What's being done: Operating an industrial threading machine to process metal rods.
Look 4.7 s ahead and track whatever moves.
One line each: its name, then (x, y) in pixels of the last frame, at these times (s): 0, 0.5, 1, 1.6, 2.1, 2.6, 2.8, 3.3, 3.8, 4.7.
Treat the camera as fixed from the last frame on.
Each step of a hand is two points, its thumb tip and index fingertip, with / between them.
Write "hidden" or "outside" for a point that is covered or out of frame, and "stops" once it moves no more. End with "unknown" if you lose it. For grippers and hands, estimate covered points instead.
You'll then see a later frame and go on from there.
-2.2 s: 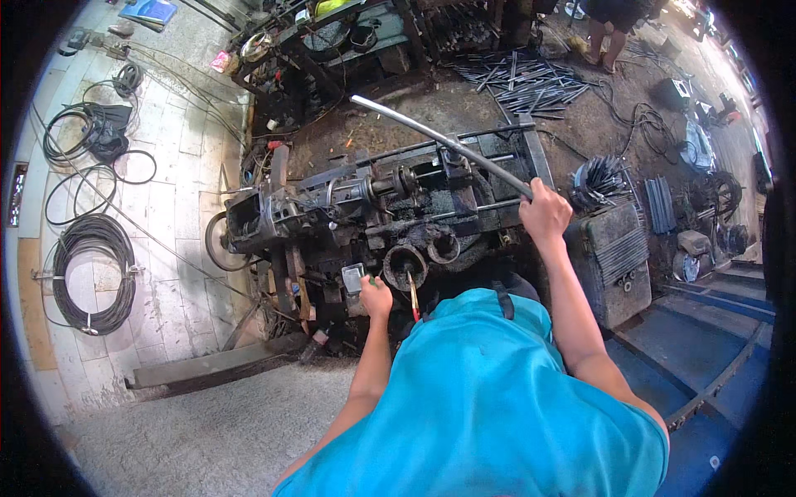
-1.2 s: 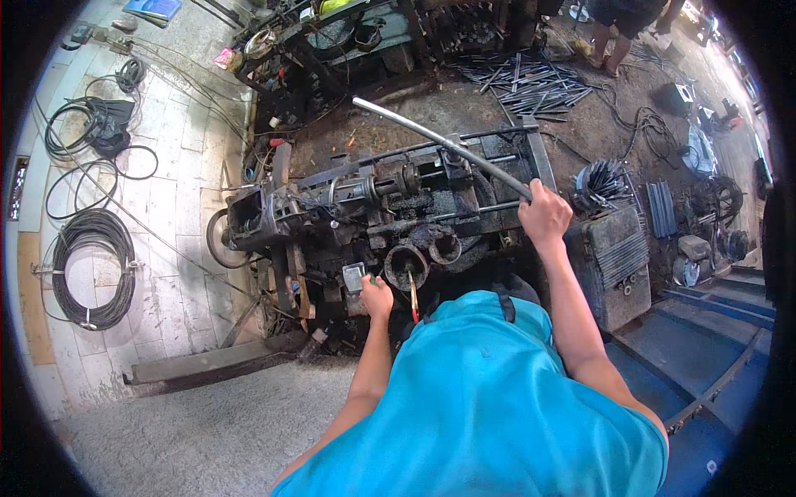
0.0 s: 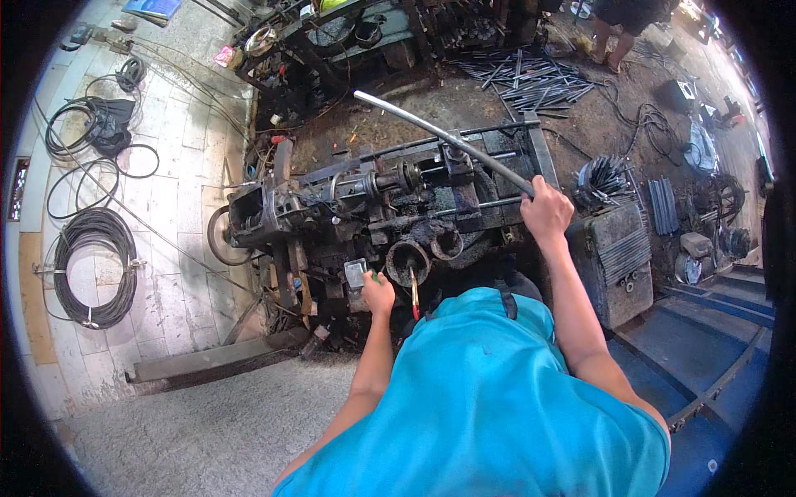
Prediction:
long steel handle bar: (453, 138) (449, 139) (448, 138) (440, 128) (427, 125) (446, 112) (447, 107) (435, 123) (439, 133) (445, 131)
sliding vise carriage: (460, 173) (458, 174) (457, 174) (451, 169) (449, 162) (453, 162) (452, 161) (445, 163) stops
green switch lever: (374, 276) (373, 276) (380, 284) (388, 284) (389, 297) (392, 305) (393, 303) (389, 297) (386, 290) (389, 289)
thin metal rod: hidden hidden (546, 238) (546, 238) (546, 238) (546, 238) (546, 238) (546, 238) (546, 238) (532, 281)
left hand: (380, 273)/(371, 273) (377, 271)/(371, 273) (389, 287)/(395, 295) (398, 288)/(407, 297) (399, 299)/(408, 307) (399, 304)/(408, 309) (400, 303)/(409, 308) (399, 299)/(406, 305) (391, 294)/(389, 298) (371, 285)/(372, 289)
right hand: (528, 195)/(537, 189) (523, 197)/(533, 191) (531, 194)/(539, 187) (541, 191)/(552, 188) (556, 197)/(561, 204) (570, 197)/(573, 207) (567, 192)/(572, 204) (559, 196)/(563, 196) (551, 195)/(555, 191) (539, 332)/(535, 345)

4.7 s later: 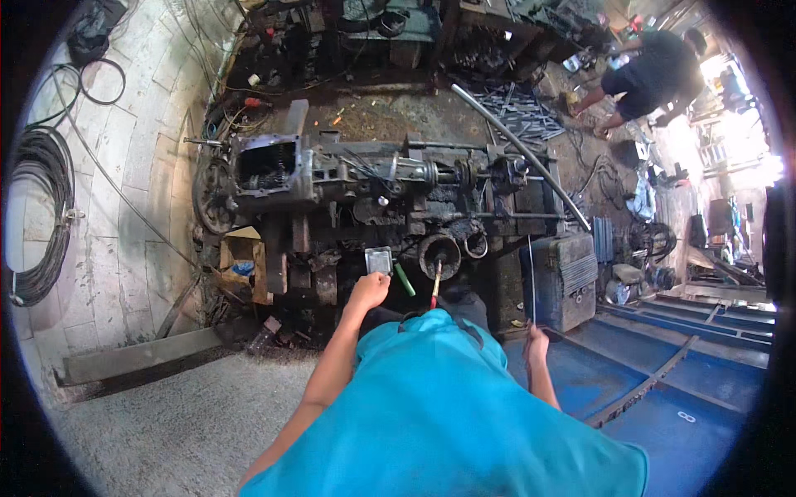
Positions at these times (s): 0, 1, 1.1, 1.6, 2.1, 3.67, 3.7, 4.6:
thin metal rod: (531, 281) (287, 209) (278, 200) (285, 188) (266, 182) (288, 163) (287, 162) (451, 202)
left hand: (386, 277)/(380, 281) (202, 219)/(206, 213) (196, 212)/(200, 207) (189, 198)/(177, 193) (200, 194)/(194, 195) (200, 198)/(194, 199) (199, 197)/(194, 197) (388, 291)/(394, 292)
right hand: (531, 323)/(528, 334) (293, 231)/(289, 234) (291, 226)/(286, 228) (324, 217)/(329, 212) (299, 183)/(305, 180) (318, 151)/(323, 146) (318, 149)/(322, 144) (491, 250)/(487, 245)

